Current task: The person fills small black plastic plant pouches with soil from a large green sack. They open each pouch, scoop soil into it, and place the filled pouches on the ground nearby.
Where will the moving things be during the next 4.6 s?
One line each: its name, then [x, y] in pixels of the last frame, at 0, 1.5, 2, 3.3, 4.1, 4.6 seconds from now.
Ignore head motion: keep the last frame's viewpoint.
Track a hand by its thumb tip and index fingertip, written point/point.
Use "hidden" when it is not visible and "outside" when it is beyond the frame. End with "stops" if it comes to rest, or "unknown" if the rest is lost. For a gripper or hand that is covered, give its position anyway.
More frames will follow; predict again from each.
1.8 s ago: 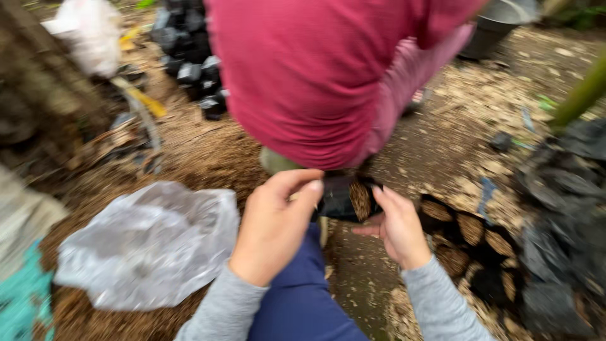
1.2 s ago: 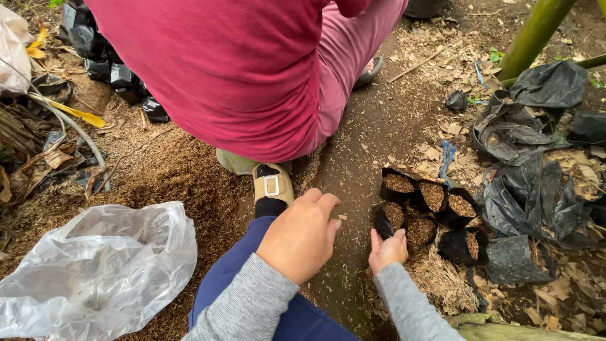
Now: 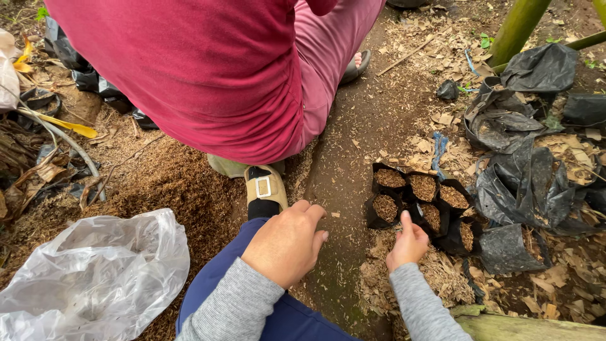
left hand: [324, 237]/[317, 220] outside outside outside outside outside
right hand: [406, 213]/[410, 222] outside [9, 313]/outside outside outside outside

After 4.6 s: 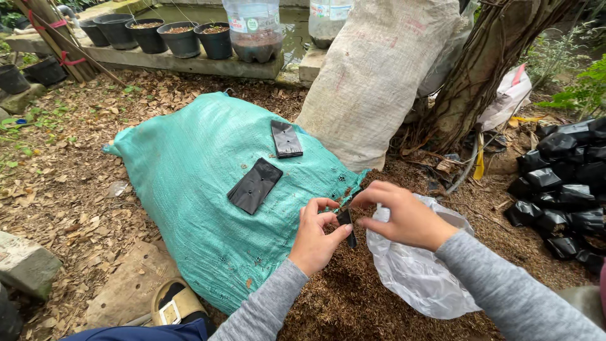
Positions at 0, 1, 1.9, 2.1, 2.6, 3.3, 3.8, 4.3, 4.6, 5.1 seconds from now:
black plastic plant pouch: [347, 225] [345, 228] [344, 222] [347, 224] [350, 223] [352, 227] [356, 233] [342, 236] [354, 232] [354, 243]
left hand: [349, 230]/[339, 230] [351, 227]/[341, 232] [347, 234]/[339, 227] [348, 237]/[336, 236] [347, 234]/[338, 235] [326, 240]/[325, 225] [346, 243]/[348, 237] [336, 246]/[339, 227] [345, 254]/[352, 232] [341, 261]/[345, 240]
right hand: [362, 224]/[359, 208] [361, 228]/[362, 225] [359, 222]/[361, 220] [360, 225]/[363, 221] [362, 223]/[370, 219] [378, 222]/[380, 216] [363, 233]/[366, 208] [353, 248]/[347, 240] [347, 262]/[344, 254] [353, 268]/[349, 261]

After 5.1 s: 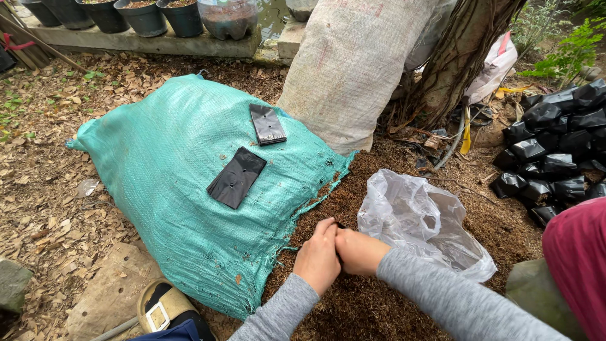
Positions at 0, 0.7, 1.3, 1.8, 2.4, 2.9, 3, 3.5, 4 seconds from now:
black plastic plant pouch: [339, 233] [324, 233] [331, 237] [356, 229] [354, 235] [340, 227] [339, 227] [338, 222] [352, 230]
translucent white plastic bag: [421, 224] [405, 236] [398, 249] [415, 216] [400, 223] [426, 221] [421, 225] [404, 239] [423, 243]
left hand: [327, 250]/[330, 227] [309, 230]/[312, 214] [317, 230]/[318, 219] [340, 231]/[343, 212] [343, 234]/[341, 209] [329, 227]/[326, 204] [330, 228]/[326, 206] [326, 232]/[324, 209] [338, 238]/[338, 212]
right hand: [340, 255]/[335, 247] [373, 277]/[370, 228] [372, 267]/[368, 243] [398, 220]/[392, 213] [382, 223]/[370, 210] [410, 226]/[390, 208] [402, 232]/[380, 211] [370, 251]/[364, 229] [386, 241]/[380, 224]

